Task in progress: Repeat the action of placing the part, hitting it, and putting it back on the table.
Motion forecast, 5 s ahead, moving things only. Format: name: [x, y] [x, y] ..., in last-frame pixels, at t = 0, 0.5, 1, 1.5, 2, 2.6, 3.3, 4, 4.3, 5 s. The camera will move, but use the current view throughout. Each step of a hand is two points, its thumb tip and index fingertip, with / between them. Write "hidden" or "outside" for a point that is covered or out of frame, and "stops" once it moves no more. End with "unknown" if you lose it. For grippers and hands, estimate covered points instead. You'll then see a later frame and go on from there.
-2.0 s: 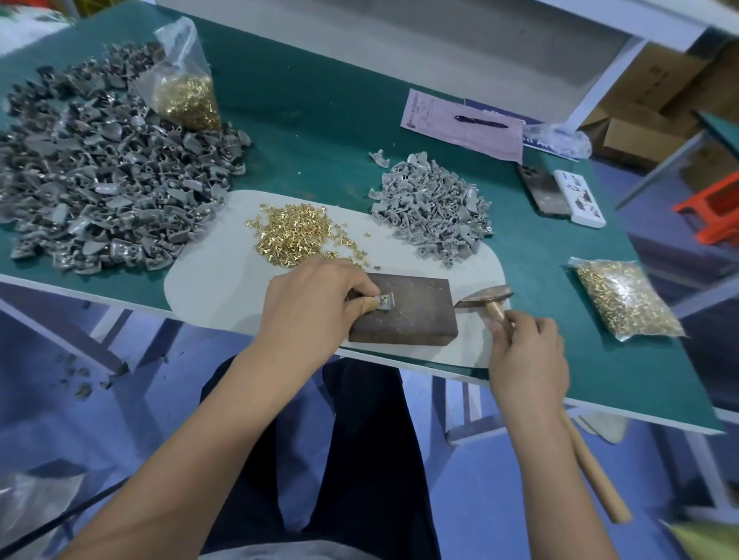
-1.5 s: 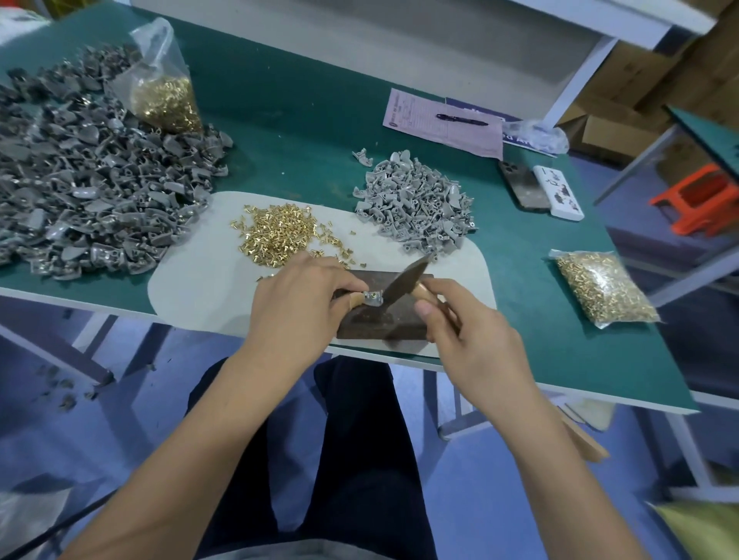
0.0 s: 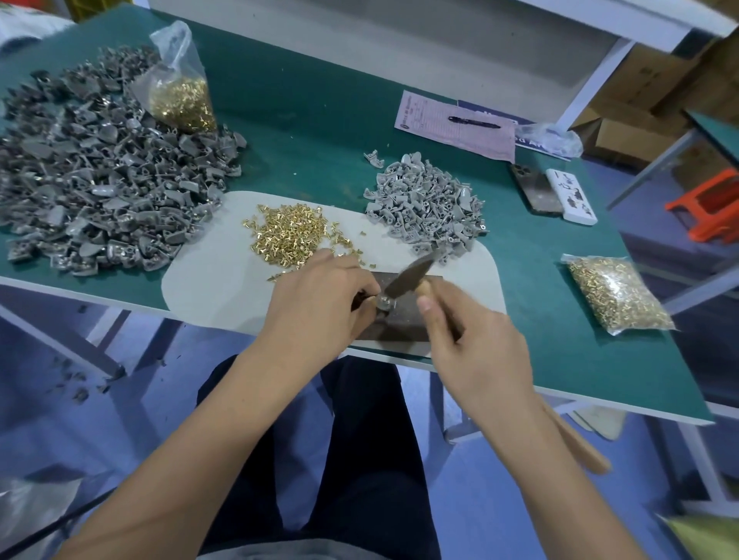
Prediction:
wooden-handled hammer: [497, 364] [537, 367] [534, 382] stops
small gray part: [385, 304] [387, 304] [379, 290] [218, 258] [121, 214] hidden hidden hidden hidden hidden
left hand: [374, 295]/[377, 292] [372, 292]/[374, 293] [363, 291]/[364, 289] [212, 260]/[210, 252] [108, 231]/[106, 211] [220, 235]/[221, 224] [306, 268]/[306, 255] [431, 253]/[438, 247] [461, 257]/[456, 245] [455, 265]/[454, 255]
right hand: [434, 295]/[429, 280] [489, 293]/[482, 270] [406, 283]/[404, 273] [231, 254]/[229, 258] [140, 198]/[137, 203] [236, 203]/[232, 213] [324, 264]/[319, 264] [494, 271]/[489, 264] [506, 284]/[499, 276] [474, 285]/[475, 276]

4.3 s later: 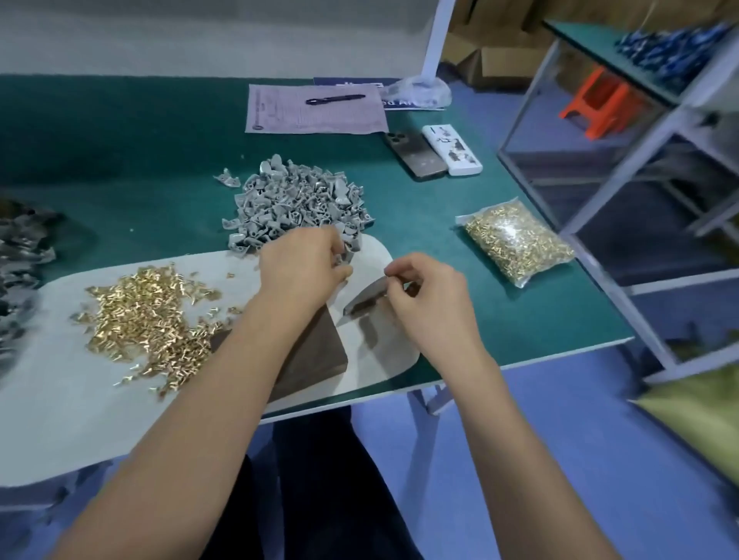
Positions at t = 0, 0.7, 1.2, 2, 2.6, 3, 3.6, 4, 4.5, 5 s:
wooden-handled hammer: [372, 294] [372, 294] [372, 294] [372, 294] [372, 294] [372, 294] [472, 355] [419, 360] [383, 367] [366, 382]
small gray part: hidden [320, 284] [223, 354] [233, 358] [229, 357] [229, 356] [241, 360] stops
left hand: [347, 263]/[338, 251] [327, 287]/[320, 278] [211, 355]/[213, 346] [225, 359]/[227, 356] [225, 361]/[219, 349] [221, 361]/[228, 355] [225, 356]/[229, 355] [225, 356]/[228, 354] [230, 361]/[230, 358] [229, 355]/[231, 354]
right hand: [395, 281]/[385, 275] [359, 297]/[356, 288] [238, 344]/[232, 339] [243, 352]/[227, 359] [232, 344]/[232, 349] [233, 348]/[234, 356] [407, 316]/[414, 312] [345, 328]/[336, 302] [290, 340]/[281, 298] [279, 326]/[277, 324]

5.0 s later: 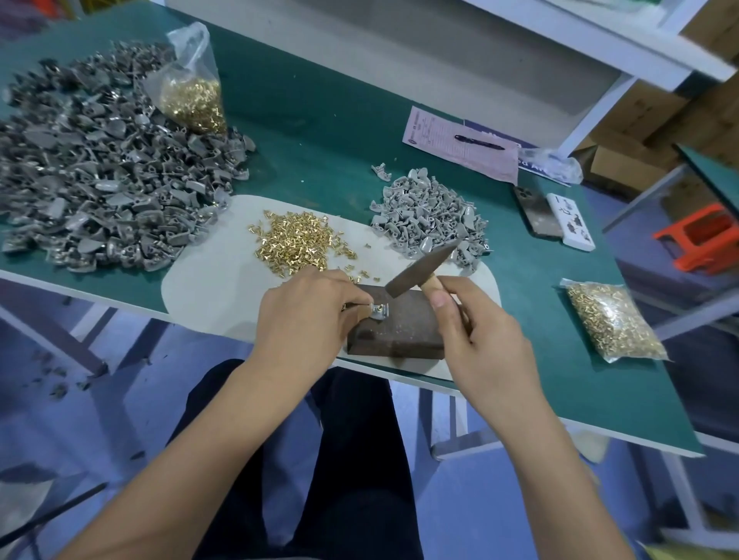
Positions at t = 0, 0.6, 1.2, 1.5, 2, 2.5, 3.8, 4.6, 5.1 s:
wooden-handled hammer: [502, 364] [502, 370] [504, 376] [560, 415] [526, 401] stops
small gray part: [379, 312] [379, 311] [379, 314] [380, 313] [361, 289] [182, 232] hidden hidden hidden
left hand: [373, 302]/[373, 303] [367, 300]/[367, 307] [374, 301]/[370, 304] [370, 302]/[371, 301] [344, 292]/[349, 285] [177, 235]/[180, 232] [306, 290]/[308, 269] [343, 255]/[343, 243] [446, 283]/[439, 286]
right hand: [442, 293]/[429, 293] [437, 296]/[433, 277] [431, 305]/[429, 280] [508, 338]/[500, 315] [360, 300]/[360, 279] [191, 234]/[184, 232] [341, 259]/[334, 260] [357, 268]/[351, 254] [450, 300]/[449, 294]

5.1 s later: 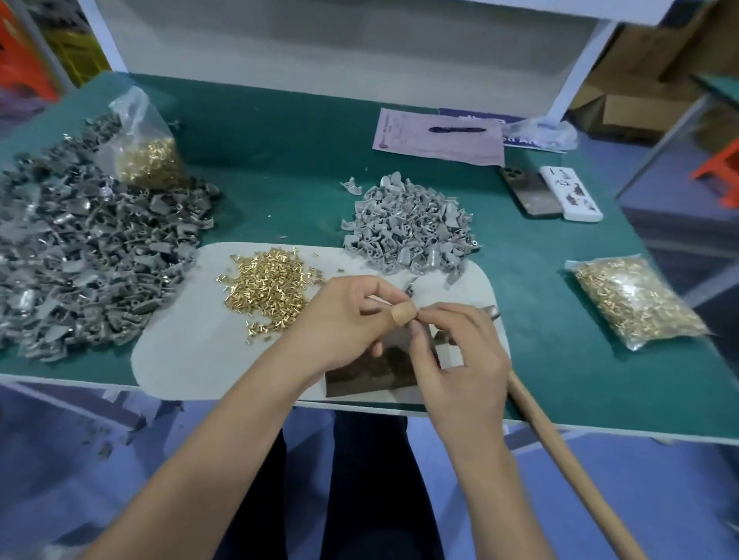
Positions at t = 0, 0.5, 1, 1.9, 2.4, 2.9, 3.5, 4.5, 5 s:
wooden-handled hammer: [539, 421] [539, 421] [539, 421] [539, 421] [539, 421] [539, 421] [539, 421] [519, 422] [507, 422]
small gray part: hidden hidden [408, 341] [376, 345] [369, 347] [362, 341] [371, 349] stops
left hand: [414, 305]/[408, 308] [425, 276]/[406, 270] [407, 327]/[422, 317] [368, 342]/[368, 339] [361, 339]/[366, 334] [356, 341]/[365, 335] [363, 341]/[365, 342] [367, 341]/[369, 335] [366, 340]/[364, 342]
right hand: [422, 323]/[421, 316] [464, 332]/[457, 343] [452, 328]/[450, 338] [431, 339]/[428, 340] [378, 346]/[379, 347] [368, 339]/[368, 340] [385, 341]/[383, 336] [430, 329]/[429, 337] [427, 313]/[424, 307]

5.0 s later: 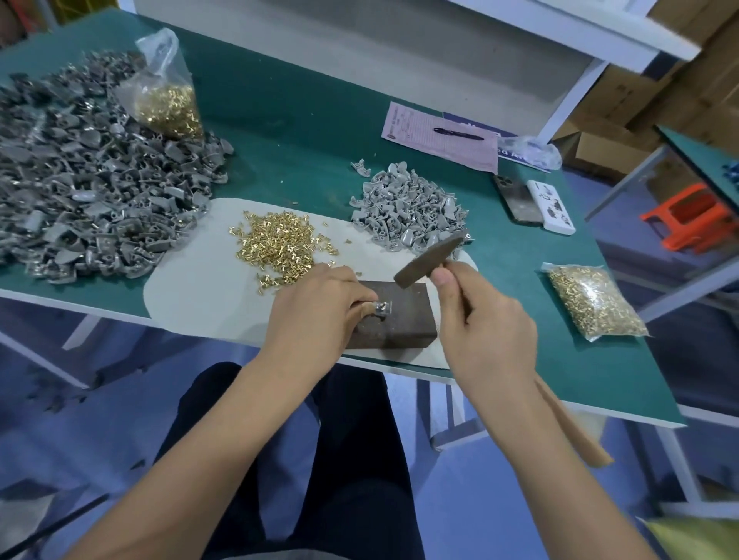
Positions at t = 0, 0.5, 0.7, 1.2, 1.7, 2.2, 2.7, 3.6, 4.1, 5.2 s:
wooden-handled hammer: [508, 358] [503, 363] [512, 363] [514, 366] [555, 397] [531, 384] stops
small gray part: [381, 308] [382, 309] [382, 310] [381, 311] [380, 311] [312, 279] [143, 250] hidden hidden hidden
left hand: [376, 298]/[373, 301] [376, 296]/[378, 294] [376, 298]/[377, 295] [374, 303]/[375, 300] [373, 302]/[375, 299] [313, 288]/[309, 289] [142, 255]/[139, 258] [254, 280]/[254, 271] [276, 277]/[277, 275] [376, 240]/[380, 236]
right hand: [442, 274]/[435, 272] [441, 285]/[431, 280] [440, 282]/[429, 280] [442, 287]/[432, 283] [511, 337]/[506, 302] [320, 284]/[311, 276] [154, 249]/[148, 254] [289, 260]/[299, 237] [306, 256]/[302, 259] [406, 255]/[403, 245]

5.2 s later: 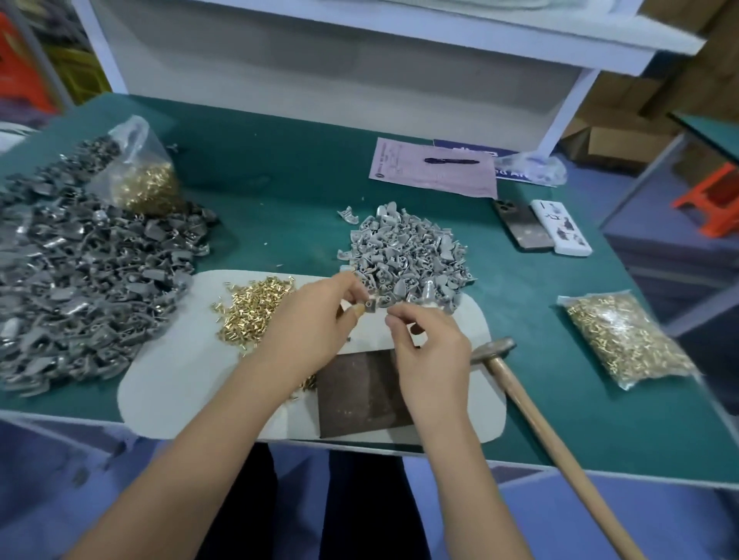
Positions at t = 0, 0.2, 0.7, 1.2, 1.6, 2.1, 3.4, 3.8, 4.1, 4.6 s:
wooden-handled hammer: [552, 445] [552, 445] [552, 445] [552, 445] [562, 461] [525, 478] [513, 499] stops
small gray part: [369, 305] [368, 353] [360, 395] [354, 390] [366, 399] [366, 399] [362, 404] [362, 404] [363, 404] [354, 401]
left hand: [361, 304]/[364, 300] [358, 359]/[358, 346] [357, 394]/[356, 392] [349, 392]/[353, 385] [357, 394]/[355, 395] [353, 393]/[356, 393] [345, 396]/[351, 393] [348, 397]/[353, 390] [346, 395]/[350, 391] [347, 398]/[357, 392]
right hand: [394, 318]/[389, 308] [399, 333]/[394, 322] [368, 394]/[361, 395] [364, 379]/[357, 392] [494, 373]/[508, 355] [455, 390]/[444, 386] [362, 362]/[360, 367] [380, 370]/[374, 376] [384, 391]/[366, 389] [361, 393]/[355, 397]

